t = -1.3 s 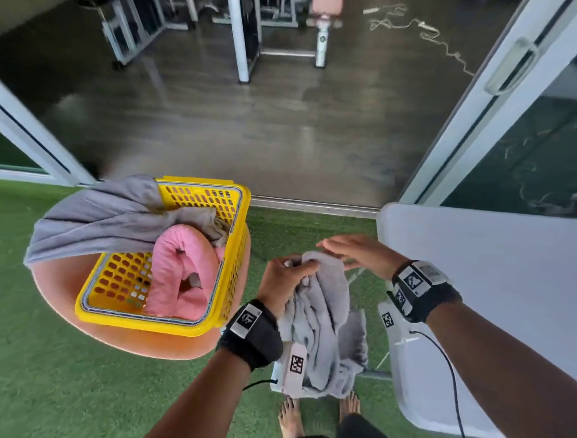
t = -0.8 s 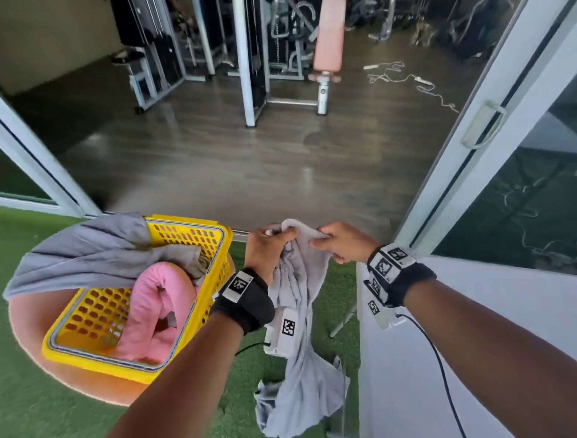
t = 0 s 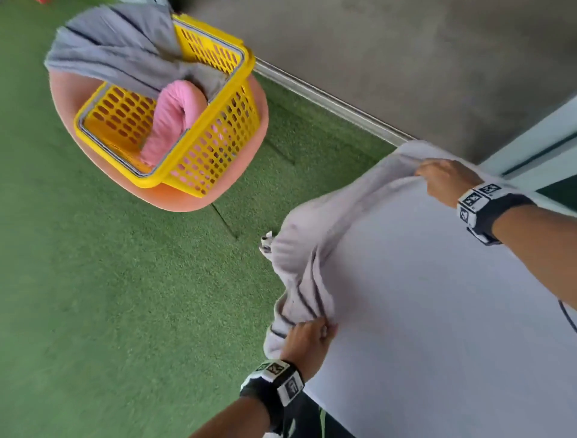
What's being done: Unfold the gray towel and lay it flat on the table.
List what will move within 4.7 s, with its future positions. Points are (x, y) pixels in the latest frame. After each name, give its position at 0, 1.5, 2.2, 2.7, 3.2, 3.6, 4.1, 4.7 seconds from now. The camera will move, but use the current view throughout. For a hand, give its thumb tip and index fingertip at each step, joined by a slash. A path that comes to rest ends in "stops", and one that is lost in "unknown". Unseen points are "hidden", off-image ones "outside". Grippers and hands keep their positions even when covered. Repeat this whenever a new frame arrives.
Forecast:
gray towel: (305, 237) (394, 287) outside outside outside outside outside outside
left hand: (339, 326)/(324, 338) outside outside outside outside outside outside outside
right hand: (437, 181)/(422, 180) outside outside outside outside outside outside outside

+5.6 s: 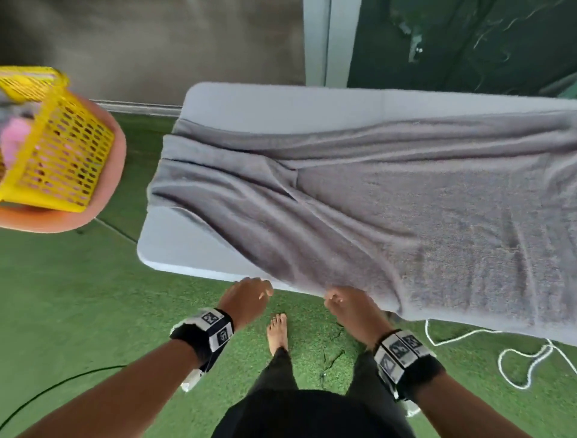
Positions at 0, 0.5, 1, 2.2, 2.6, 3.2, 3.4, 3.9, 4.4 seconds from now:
gray towel: (388, 212) (343, 210) (308, 212) (257, 172) (257, 172) (257, 172) (257, 172) (293, 175) (290, 157)
left hand: (264, 291)/(271, 291) (191, 225)/(204, 221) (131, 269)/(142, 261) unknown
right hand: (326, 299)/(323, 298) (246, 251)/(245, 248) (241, 292)/(237, 290) unknown

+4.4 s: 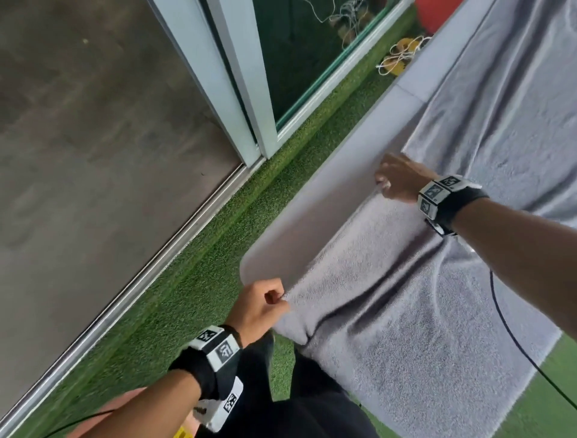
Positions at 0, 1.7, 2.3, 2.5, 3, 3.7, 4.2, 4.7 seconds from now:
gray towel: (460, 226) (430, 204) stops
left hand: (286, 306)/(275, 308) (216, 270)/(212, 271) unknown
right hand: (383, 188)/(380, 184) (330, 147)/(321, 134) unknown

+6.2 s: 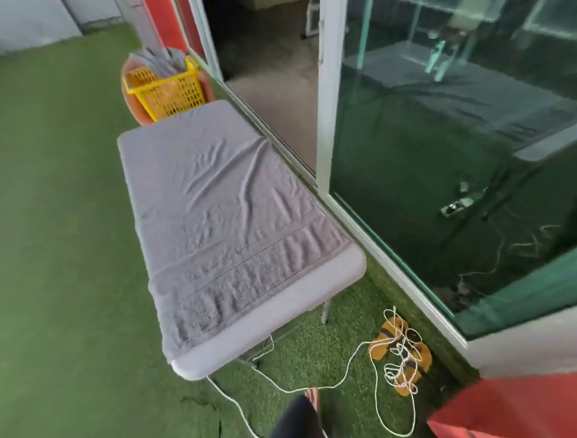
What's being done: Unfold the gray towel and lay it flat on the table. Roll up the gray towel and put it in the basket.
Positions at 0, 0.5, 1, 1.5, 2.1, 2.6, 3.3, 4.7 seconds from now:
gray towel: (219, 203) (219, 203) (217, 191) (223, 191) (227, 202) (232, 211) stops

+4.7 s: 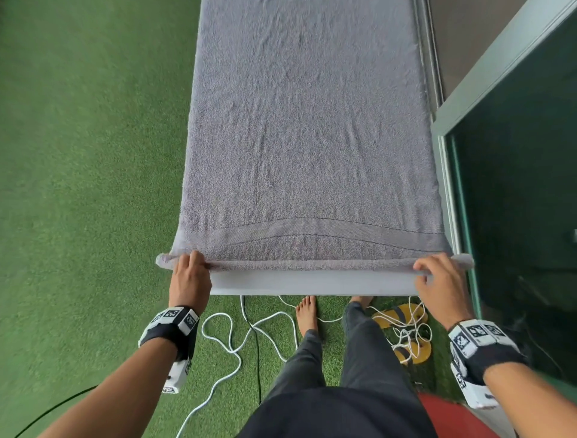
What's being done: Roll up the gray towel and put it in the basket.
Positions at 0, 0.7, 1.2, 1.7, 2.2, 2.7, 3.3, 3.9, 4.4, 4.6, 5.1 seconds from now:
gray towel: (311, 122) (310, 113) (308, 114) (308, 102) (308, 100) (308, 120) (310, 103) (309, 92) (308, 80) (309, 76) (310, 94)
left hand: (198, 273)/(201, 266) (194, 248)/(197, 234) (198, 247)/(206, 238) (198, 234)/(203, 223) (196, 244)/(206, 235) (201, 272)/(201, 277) (201, 273)/(206, 270) (198, 261)/(206, 248) (198, 238)/(206, 224) (203, 229)/(211, 221) (204, 258)/(210, 257)
right hand: (423, 277)/(416, 270) (432, 240)/(431, 235) (422, 251)/(418, 238) (421, 228)/(419, 226) (423, 238)/(413, 228) (424, 279)/(419, 281) (425, 283)/(418, 268) (418, 259)/(414, 246) (422, 238)/(417, 229) (418, 232)/(412, 216) (421, 260)/(416, 248)

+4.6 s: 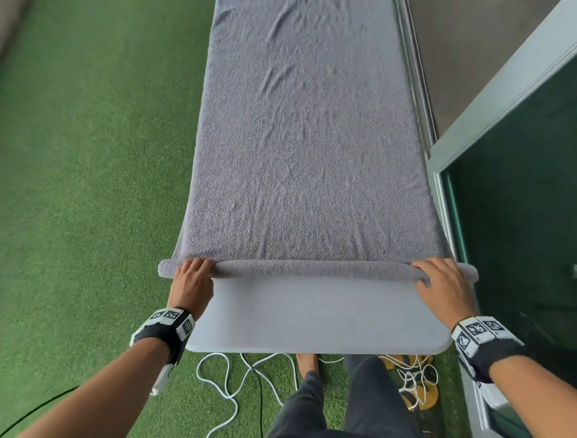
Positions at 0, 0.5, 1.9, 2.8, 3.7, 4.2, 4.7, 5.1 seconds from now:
gray towel: (311, 135) (312, 152) (314, 157) (314, 196) (313, 202) (312, 195) (311, 188) (310, 201)
left hand: (204, 283)/(212, 273) (204, 315)/(210, 313) (205, 314)/(212, 303) (214, 371)/(213, 336) (215, 331)/(216, 326) (223, 339)/(221, 321) (221, 326)/(228, 307) (206, 321)/(213, 322)
right hand: (422, 287)/(416, 270) (427, 317)/(421, 303) (420, 311)/(413, 295) (421, 373)/(415, 337) (420, 335)/(415, 331) (437, 333)/(423, 307) (425, 327)/(418, 301) (410, 328)/(406, 318)

